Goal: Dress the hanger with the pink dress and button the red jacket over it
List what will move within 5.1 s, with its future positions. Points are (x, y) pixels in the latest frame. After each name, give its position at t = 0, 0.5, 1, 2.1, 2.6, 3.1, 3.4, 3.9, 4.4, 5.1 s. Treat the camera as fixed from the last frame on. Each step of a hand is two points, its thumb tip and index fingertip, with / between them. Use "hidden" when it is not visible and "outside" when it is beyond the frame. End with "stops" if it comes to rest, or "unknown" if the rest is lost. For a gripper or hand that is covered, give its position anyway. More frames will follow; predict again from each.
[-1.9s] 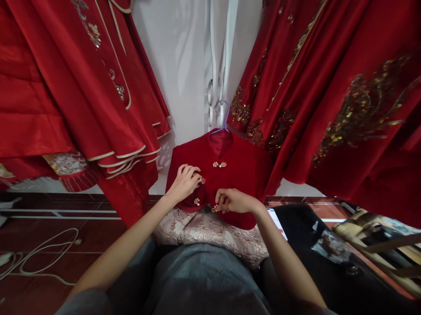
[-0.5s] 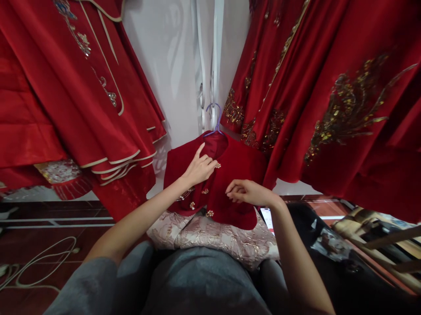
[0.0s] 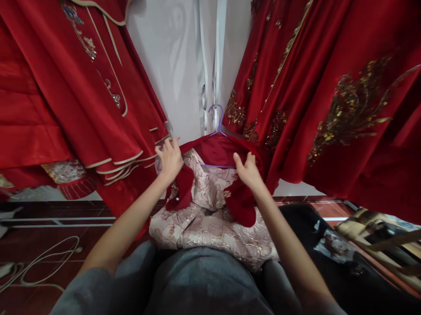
red jacket with gold clasps: (220, 162) (217, 161) (215, 175) (215, 175) (215, 175) (215, 175) (215, 175) (215, 175) (215, 175) (203, 156)
left hand: (179, 154)/(179, 140) (183, 151)/(183, 156) (178, 149)/(180, 153) (222, 184)/(221, 186) (221, 186)/(220, 189) (232, 183)/(232, 187) (182, 161)/(186, 159) (165, 164)/(167, 163) (180, 147)/(184, 149) (170, 126)/(175, 124)
right hand: (233, 153)/(245, 151) (253, 141)/(257, 156) (269, 157)/(266, 158) (278, 162)/(275, 162) (279, 160)/(278, 160) (250, 146)/(249, 146) (251, 147)/(251, 147) (251, 147)/(251, 147) (250, 148)/(251, 149) (252, 136)/(255, 152)

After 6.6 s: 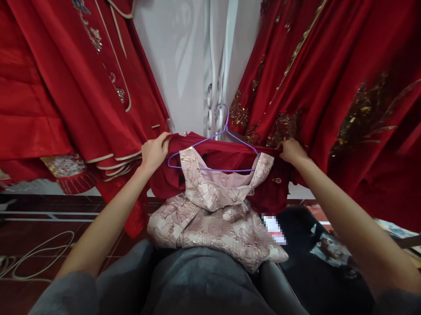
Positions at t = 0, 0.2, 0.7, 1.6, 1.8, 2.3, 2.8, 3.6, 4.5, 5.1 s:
red jacket with gold clasps: (220, 158) (221, 160) (221, 163) (218, 180) (218, 180) (219, 179) (221, 179) (217, 180) stops
left hand: (168, 140)/(169, 135) (160, 145)/(159, 141) (195, 163)/(195, 160) (216, 175)/(212, 174) (216, 171)/(210, 172) (216, 172)/(207, 171) (213, 172)/(207, 170) (219, 173)/(215, 169) stops
right hand: (284, 154)/(277, 150) (292, 161)/(285, 156) (239, 172)/(241, 163) (223, 181)/(225, 172) (223, 181)/(226, 172) (229, 179)/(231, 170) (230, 179)/(232, 170) (224, 174)/(223, 169) (227, 175)/(225, 169) (224, 178)/(221, 170)

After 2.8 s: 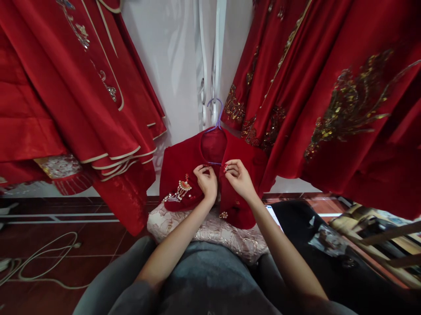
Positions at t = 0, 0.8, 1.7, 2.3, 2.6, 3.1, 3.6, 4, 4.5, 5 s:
left hand: (209, 169)/(202, 167) (214, 169)/(210, 165) (213, 168)/(211, 163) (212, 169)/(211, 164) (211, 169)/(212, 165) (212, 170)/(213, 165) (212, 171)/(214, 167) (210, 170)/(213, 166) (182, 186)/(181, 184) (186, 181)/(184, 180)
right hand: (225, 174)/(227, 165) (218, 170)/(218, 165) (222, 170)/(220, 164) (219, 174)/(216, 166) (219, 176)/(214, 165) (220, 177)/(214, 166) (220, 178)/(213, 166) (220, 177)/(214, 167) (204, 191)/(208, 190) (206, 185)/(206, 173)

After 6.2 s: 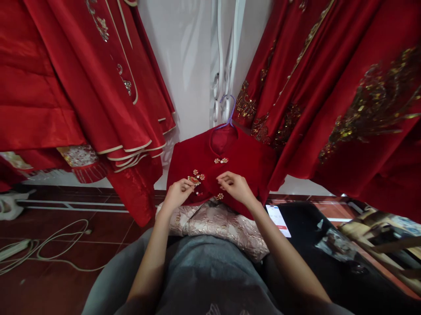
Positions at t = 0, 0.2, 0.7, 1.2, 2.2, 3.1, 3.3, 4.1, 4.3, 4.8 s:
red jacket with gold clasps: (222, 172) (221, 172) (221, 172) (221, 172) (221, 172) (222, 172) (223, 173) (226, 172) (230, 172) (232, 172)
left hand: (196, 185)/(195, 182) (197, 196)/(198, 193) (202, 202)/(203, 199) (203, 201)/(202, 200) (204, 201)/(201, 199) (199, 175)/(202, 176) (201, 178)/(202, 177) (223, 161)/(222, 157) (224, 161)/(224, 160) (225, 159)/(225, 159)
right hand: (215, 179)/(212, 176) (223, 194)/(221, 192) (212, 200)/(211, 196) (206, 197)/(204, 195) (207, 198)/(208, 196) (225, 201)/(225, 197) (227, 200)/(227, 196) (234, 200)/(230, 195) (234, 190)/(231, 186) (234, 189)/(232, 187)

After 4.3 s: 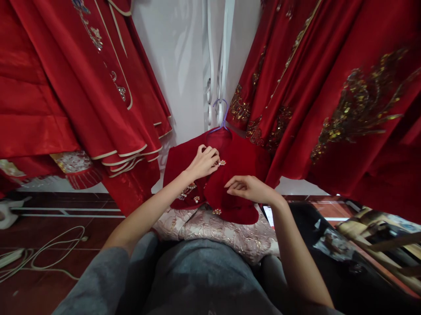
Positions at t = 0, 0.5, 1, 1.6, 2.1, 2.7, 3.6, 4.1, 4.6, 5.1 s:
red jacket with gold clasps: (220, 177) (220, 176) (221, 175) (220, 152) (221, 162) (220, 166) stops
pink brocade dress: (212, 227) (212, 227) (212, 227) (212, 227) (217, 207) (218, 207) stops
left hand: (219, 164)/(219, 163) (220, 162)/(219, 163) (204, 163)/(201, 166) (188, 145)/(184, 146) unknown
right hand: (228, 193)/(226, 190) (229, 192)/(227, 190) (221, 163)/(226, 157) (255, 140)/(260, 150) (259, 140)/(262, 156) (279, 158)/(275, 159) (279, 160)/(279, 163) (285, 159)/(285, 163) (263, 139)/(262, 141) (259, 142)/(258, 144)

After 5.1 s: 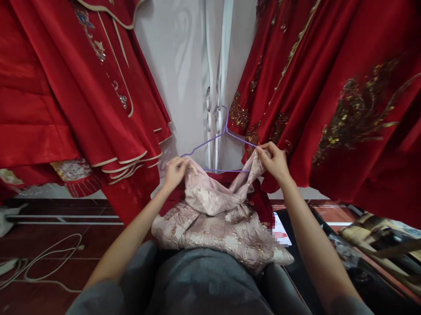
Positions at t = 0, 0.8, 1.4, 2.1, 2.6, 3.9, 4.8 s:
red jacket with gold clasps: (222, 179) (222, 179) (215, 170) (206, 160) (210, 162) (220, 160) (221, 179)
left hand: (189, 161)/(192, 164) (191, 151)/(190, 154) unknown
right hand: (259, 149)/(258, 150) (257, 150)/(258, 152) (256, 150)/(256, 153) (255, 143)/(254, 153) (239, 146)/(247, 155) (272, 175)/(271, 164) (220, 174)/(225, 165)

